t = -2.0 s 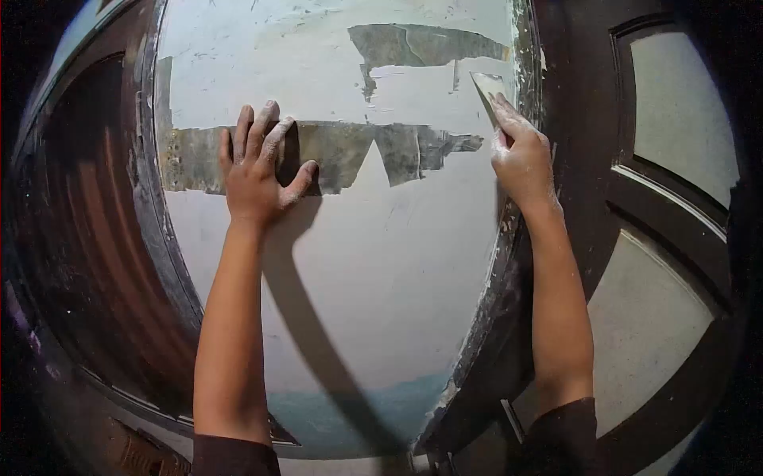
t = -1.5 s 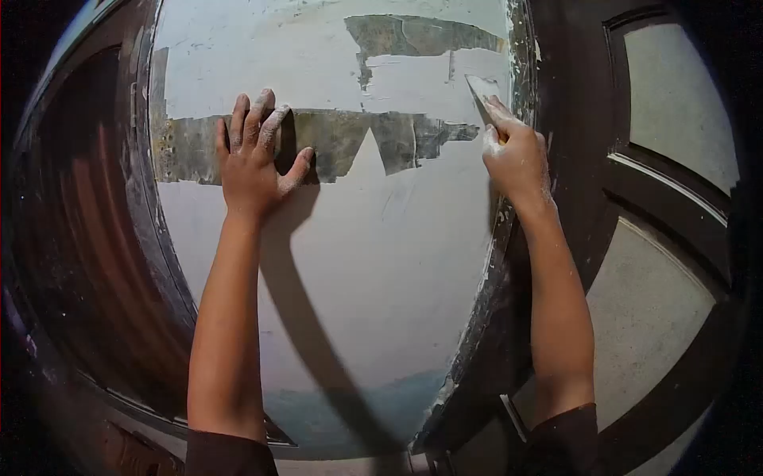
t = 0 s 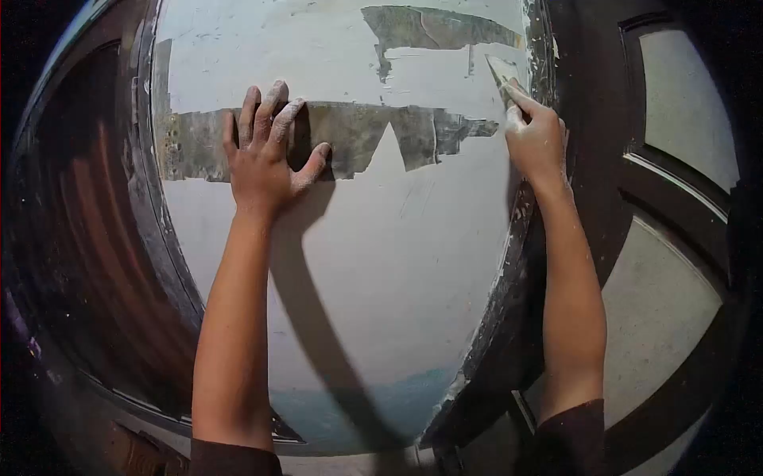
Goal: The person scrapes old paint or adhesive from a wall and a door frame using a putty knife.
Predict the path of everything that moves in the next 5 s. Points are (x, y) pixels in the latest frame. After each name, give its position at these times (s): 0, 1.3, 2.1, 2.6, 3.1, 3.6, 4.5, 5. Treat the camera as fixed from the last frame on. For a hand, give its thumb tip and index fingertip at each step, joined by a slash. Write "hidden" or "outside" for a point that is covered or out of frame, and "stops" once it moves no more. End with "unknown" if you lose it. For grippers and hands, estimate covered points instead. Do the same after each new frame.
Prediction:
metal putty knife: (508, 83) (512, 93) (502, 98) (502, 117) (500, 116) (483, 130) (462, 97) (446, 92)
right hand: (514, 107)/(508, 86) (522, 112)/(515, 93) (509, 125)/(505, 104) (509, 149)/(506, 125) (505, 144)/(502, 120) (487, 162)/(485, 135) (467, 133)/(462, 106) (453, 127)/(445, 98)

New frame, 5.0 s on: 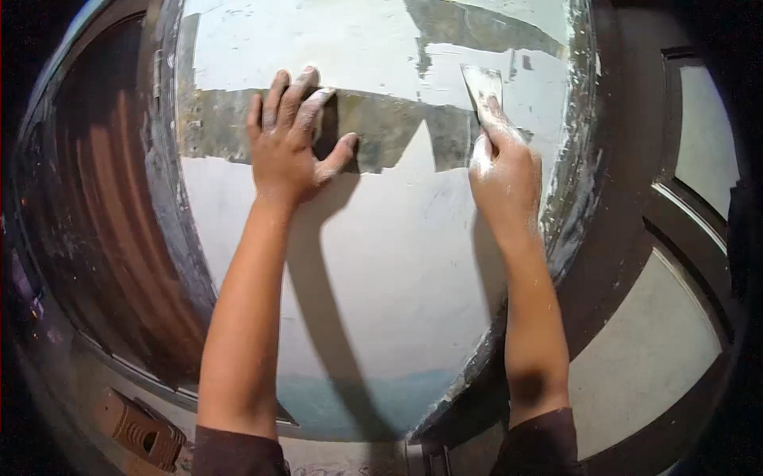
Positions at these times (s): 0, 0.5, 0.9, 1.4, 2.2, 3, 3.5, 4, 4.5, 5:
metal putty knife: (486, 96) (476, 117) (480, 87) (469, 89) (456, 91) (445, 123) (428, 114) (416, 101) (403, 95) (400, 96)
left hand: (347, 135)/(330, 93) (349, 137)/(329, 95) (349, 136)/(330, 93) (347, 137)/(329, 93) (347, 135)/(329, 94) (347, 133)/(329, 93) (347, 134)/(331, 95) (347, 135)/(331, 94) (308, 139)/(290, 74) (295, 122)/(268, 58)
right hand: (490, 134)/(484, 102) (478, 159)/(476, 118) (484, 134)/(478, 100) (475, 136)/(470, 100) (462, 135)/(457, 99) (445, 168)/(441, 128) (432, 163)/(425, 119) (423, 145)/(419, 101) (410, 139)/(402, 98) (415, 139)/(403, 99)

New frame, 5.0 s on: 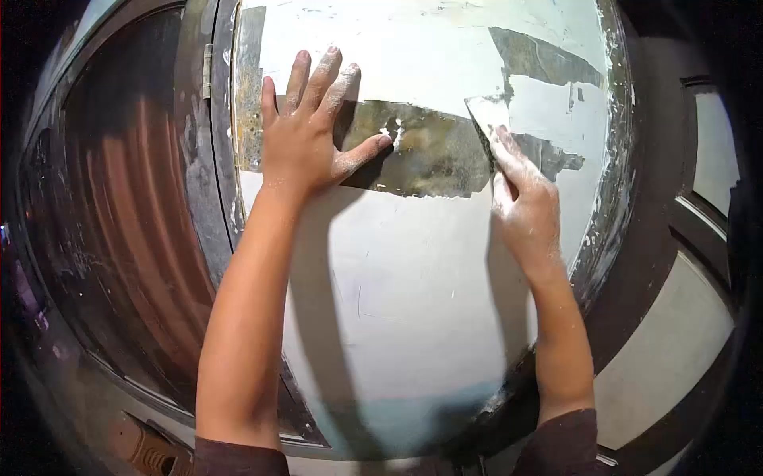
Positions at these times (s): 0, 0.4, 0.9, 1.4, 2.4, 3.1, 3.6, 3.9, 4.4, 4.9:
metal putty knife: (492, 124) (484, 66) (471, 49) (463, 48) (461, 81) (463, 26) (463, 26) (464, 44) (447, 10) (447, 9)
right hand: (505, 165)/(495, 127) (494, 104)/(484, 79) (483, 89)/(473, 70) (475, 87)/(466, 67) (470, 126)/(463, 97) (470, 61)/(462, 42) (471, 60)/(466, 43) (474, 70)/(464, 54) (457, 52)/(449, 35) (456, 43)/(449, 29)

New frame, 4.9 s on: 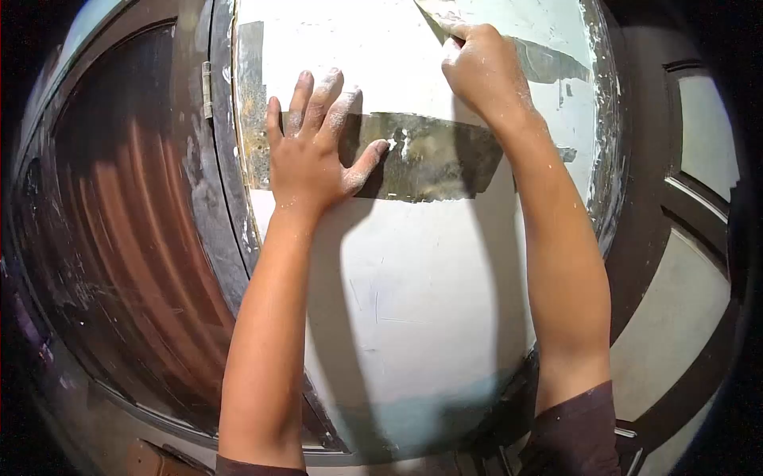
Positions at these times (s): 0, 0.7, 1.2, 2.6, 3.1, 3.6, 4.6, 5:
metal putty knife: (444, 19) (464, 40) (474, 20) (536, 51) (534, 37) (534, 21) (399, 141) (252, 152)
right hand: (455, 52)/(445, 38) (471, 79)/(467, 64) (479, 51)/(473, 33) (544, 72)/(533, 56) (544, 56)/(534, 45) (542, 42)/(535, 29) (439, 202)/(424, 168) (426, 103)/(415, 67)

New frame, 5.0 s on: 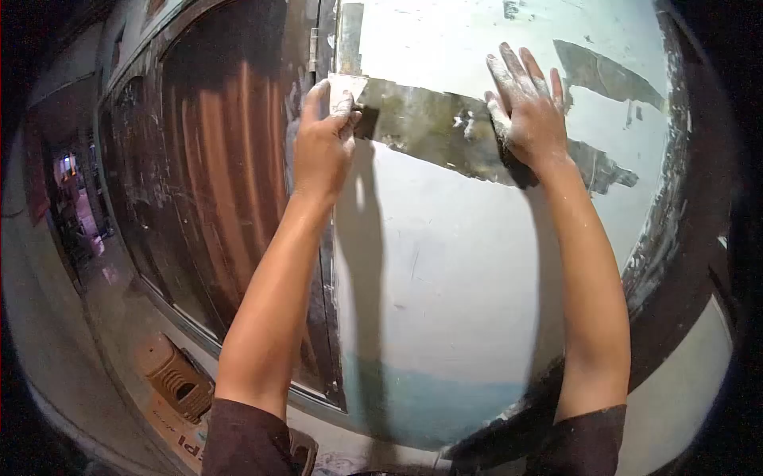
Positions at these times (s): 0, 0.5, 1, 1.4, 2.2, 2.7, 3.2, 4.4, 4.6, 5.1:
metal putty knife: (341, 104) (348, 103) (345, 96) (344, 95) (342, 87) (342, 79) (343, 78) (344, 81) (345, 83) (344, 92)
left hand: (353, 122)/(354, 101) (341, 139)/(352, 116) (342, 128)/(353, 108) (343, 122)/(352, 113) (339, 115)/(351, 106) (338, 107)/(351, 96) (340, 104)/(350, 95) (342, 109)/(351, 101) (344, 108)/(353, 99) (345, 120)/(353, 105)
right hand: (494, 93)/(488, 61) (477, 92)/(487, 52) (474, 104)/(492, 65) (475, 105)/(493, 66) (451, 119)/(448, 78) (452, 118)/(450, 76) (455, 114)/(455, 76) stops

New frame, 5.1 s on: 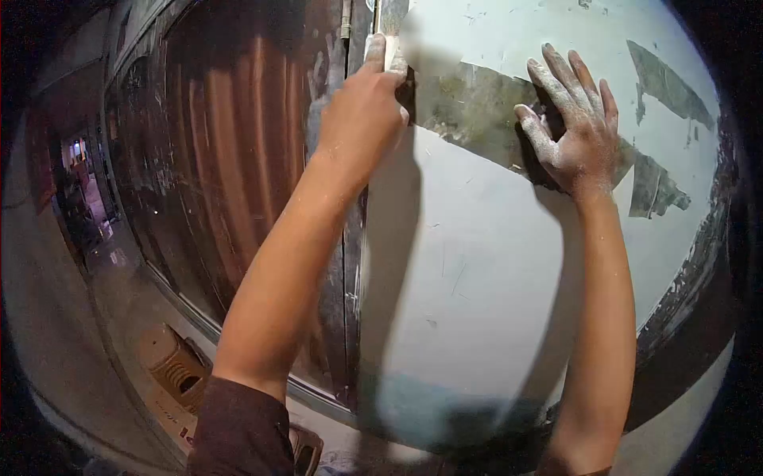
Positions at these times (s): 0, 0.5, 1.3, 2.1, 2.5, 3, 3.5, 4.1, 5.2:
metal putty knife: (386, 64) (390, 58) (390, 48) (394, 61) (397, 49) (396, 69) (397, 59) stops
left hand: (388, 99)/(397, 82) (390, 99)/(397, 81) (395, 83)/(401, 65) (396, 100)/(400, 73) (397, 80)/(403, 65) (391, 109)/(399, 86) (396, 94)/(405, 74) (391, 90)/(399, 64) (390, 101)/(397, 80)

